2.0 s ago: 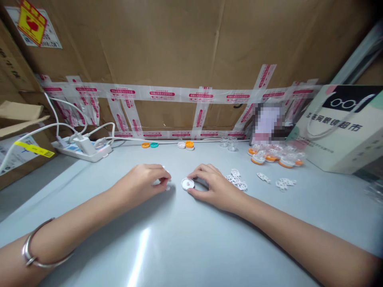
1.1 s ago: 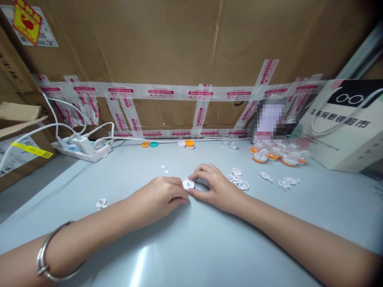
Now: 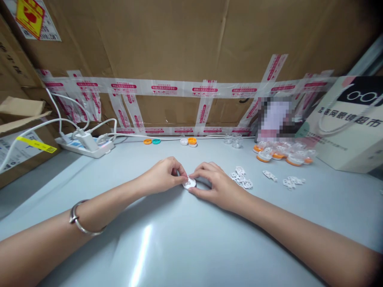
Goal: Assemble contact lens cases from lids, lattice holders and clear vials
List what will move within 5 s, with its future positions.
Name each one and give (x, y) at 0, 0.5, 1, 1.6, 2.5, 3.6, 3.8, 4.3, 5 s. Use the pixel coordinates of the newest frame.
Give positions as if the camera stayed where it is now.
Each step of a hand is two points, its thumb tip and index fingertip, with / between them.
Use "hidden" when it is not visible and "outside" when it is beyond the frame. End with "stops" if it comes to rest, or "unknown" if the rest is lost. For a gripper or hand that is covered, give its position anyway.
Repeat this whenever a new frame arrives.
small white gear: hidden hidden (165, 185) (170, 182) (191, 176) (190, 183) (190, 182) (190, 184) hidden
left hand: (188, 179)/(186, 180) (188, 180)/(184, 174) (163, 184)/(164, 181) (166, 182)/(169, 184) (188, 177)/(187, 171) (188, 188)/(187, 179) (188, 188)/(187, 179) (188, 189)/(187, 180) (189, 141)/(189, 133)
right hand: (191, 189)/(189, 183) (190, 189)/(189, 184) (191, 189)/(187, 180) (193, 183)/(189, 164) (197, 178)/(194, 178) (197, 185)/(189, 187) (198, 184)/(189, 187) (196, 188)/(189, 187) (193, 196)/(191, 174)

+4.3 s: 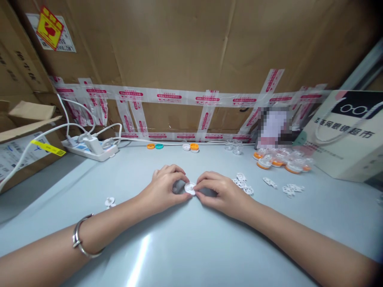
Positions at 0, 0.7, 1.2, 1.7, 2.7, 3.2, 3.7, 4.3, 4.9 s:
orange lid: (194, 147) (194, 147) (190, 142) (186, 178) (192, 188) stops
left hand: (191, 194)/(190, 185) (192, 147)/(192, 139) (197, 146)/(195, 145) (183, 170)/(192, 170) (192, 192)/(197, 176) (194, 194)/(195, 180) (194, 194)/(200, 184) (190, 197)/(195, 180) (192, 193)/(198, 184)
right hand: (200, 193)/(193, 193) (197, 202)/(195, 180) (198, 200)/(196, 181) (193, 199)/(191, 184) (192, 197)/(190, 187) (194, 196)/(190, 187) (192, 197)/(192, 188) (220, 163)/(217, 161) (275, 143)/(276, 146)

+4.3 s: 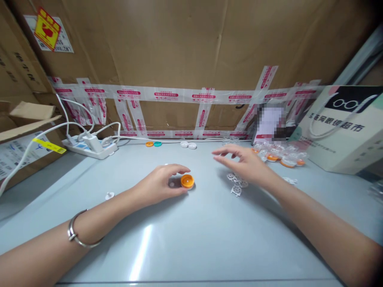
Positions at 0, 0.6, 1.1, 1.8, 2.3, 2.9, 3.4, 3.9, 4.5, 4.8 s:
white round cap: (188, 188) (188, 187) (188, 186) (193, 173) (194, 177) (196, 178) hidden hidden (187, 187) (187, 187)
orange lid: (187, 182) (187, 180) (186, 180) (189, 168) (193, 172) (192, 176) (188, 178) (188, 180) stops
white lens holder stem: (264, 176) (264, 176) (264, 176) (264, 176) (264, 176) (264, 176) (264, 176) (264, 176) (261, 175) (247, 155)
left hand: (186, 190)/(191, 174) (188, 186)/(194, 178) (187, 188)/(194, 178) (190, 176)/(192, 160) (193, 182)/(200, 163) (191, 183)/(200, 169) (189, 185)/(198, 173) (192, 186)/(195, 173) (185, 178)/(185, 166) (183, 177)/(186, 166)
right hand: (215, 157)/(212, 156) (268, 137)/(270, 141) (238, 150)/(239, 153) (200, 170)/(192, 172) (199, 172)/(195, 171) (199, 174)/(195, 174) (195, 177)/(189, 176) (200, 166)/(198, 158) (261, 181)/(262, 176) (242, 160)/(244, 158)

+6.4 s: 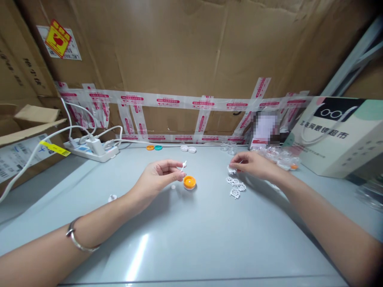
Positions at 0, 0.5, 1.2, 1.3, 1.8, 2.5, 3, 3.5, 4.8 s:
white lens holder stem: (183, 167) (183, 168) (187, 179) (186, 178) (187, 170) (190, 173) (189, 174) (190, 174) (224, 148)
white lattice basket: (232, 170) (230, 174) (193, 179) (191, 177) (192, 170) (194, 171) (193, 171) (194, 172) (225, 144)
left hand: (185, 173)/(184, 166) (185, 175)/(185, 169) (185, 180)/(192, 179) (186, 179)/(192, 178) (190, 176)/(187, 170) (184, 179)/(193, 182) (185, 180)/(191, 186) (185, 182)/(188, 184) (202, 176)/(206, 176)
right hand: (229, 166)/(232, 168) (233, 173)/(228, 174) (190, 176)/(195, 177) (190, 173)/(192, 174) (190, 175)/(190, 170) (193, 176)/(191, 171) (193, 176)/(190, 170) (193, 176)/(190, 170) (228, 143)/(223, 144)

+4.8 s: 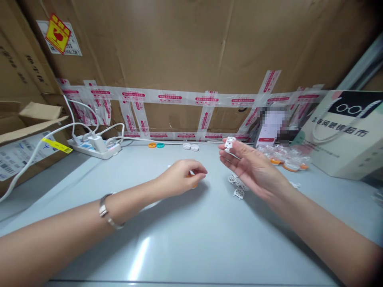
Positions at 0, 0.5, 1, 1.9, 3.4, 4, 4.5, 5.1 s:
white lens holder stem: (229, 147) (236, 144) (232, 149) (198, 182) (193, 175) (190, 173) (191, 176) (193, 176)
white lattice basket: (230, 142) (237, 140) (232, 144) (199, 182) (194, 175) (190, 171) (191, 173) (193, 174)
white lattice basket: (232, 179) (234, 178) (223, 178) (193, 180) (192, 175) hidden hidden hidden
left hand: (205, 175)/(209, 175) (234, 183)/(234, 181) (219, 178)/(221, 173) (190, 182)/(199, 177) (196, 182)/(200, 172) (194, 174)/(194, 171) (194, 176)/(193, 175) (191, 177)/(194, 178)
right hand: (234, 141)/(228, 142) (241, 139)/(235, 140) (236, 143)/(231, 146) (200, 173)/(194, 182) (197, 175)/(195, 184) (191, 192)/(190, 175) (190, 188)/(188, 180) (191, 187)/(188, 183)

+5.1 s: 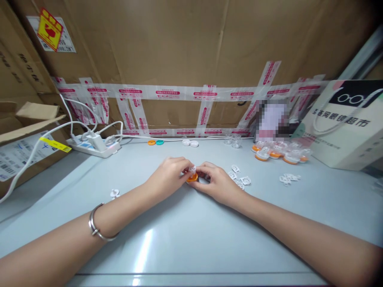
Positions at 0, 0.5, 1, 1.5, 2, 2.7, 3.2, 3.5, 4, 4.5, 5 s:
orange lid: (192, 179) (192, 178) (191, 178) (190, 177) (190, 175) (194, 173) (196, 182) (194, 176) (187, 158) (191, 157) (192, 159)
white lens holder stem: (193, 171) (191, 171) (192, 172) (191, 172) (192, 169) (195, 165) (197, 173) (197, 165) (186, 147) (190, 146) (191, 147)
white lattice basket: (193, 169) (191, 170) (192, 170) (191, 170) (192, 168) (195, 163) (197, 172) (197, 164) (186, 146) (190, 143) (191, 145)
clear vial: (236, 143) (236, 143) (236, 143) (234, 141) (196, 161) (196, 162) (198, 171) (197, 165) (186, 146) (190, 144) (191, 145)
left hand: (191, 172)/(194, 173) (191, 174)/(195, 169) (195, 185)/(192, 167) (195, 184)/(188, 175) (193, 182)/(192, 177) (198, 178)/(199, 174) (200, 190)/(202, 189) (198, 181)/(201, 180) (192, 163)/(196, 160) (196, 160)/(195, 155) (197, 161)/(201, 162)
right hand: (191, 182)/(188, 178) (191, 183)/(189, 178) (236, 137)/(236, 134) (233, 141)/(236, 136) (200, 166)/(200, 155) (200, 169)/(199, 163) (202, 177)/(198, 170) (196, 170)/(200, 163) (202, 153)/(200, 146) (197, 159)/(192, 153) (198, 164)/(191, 159)

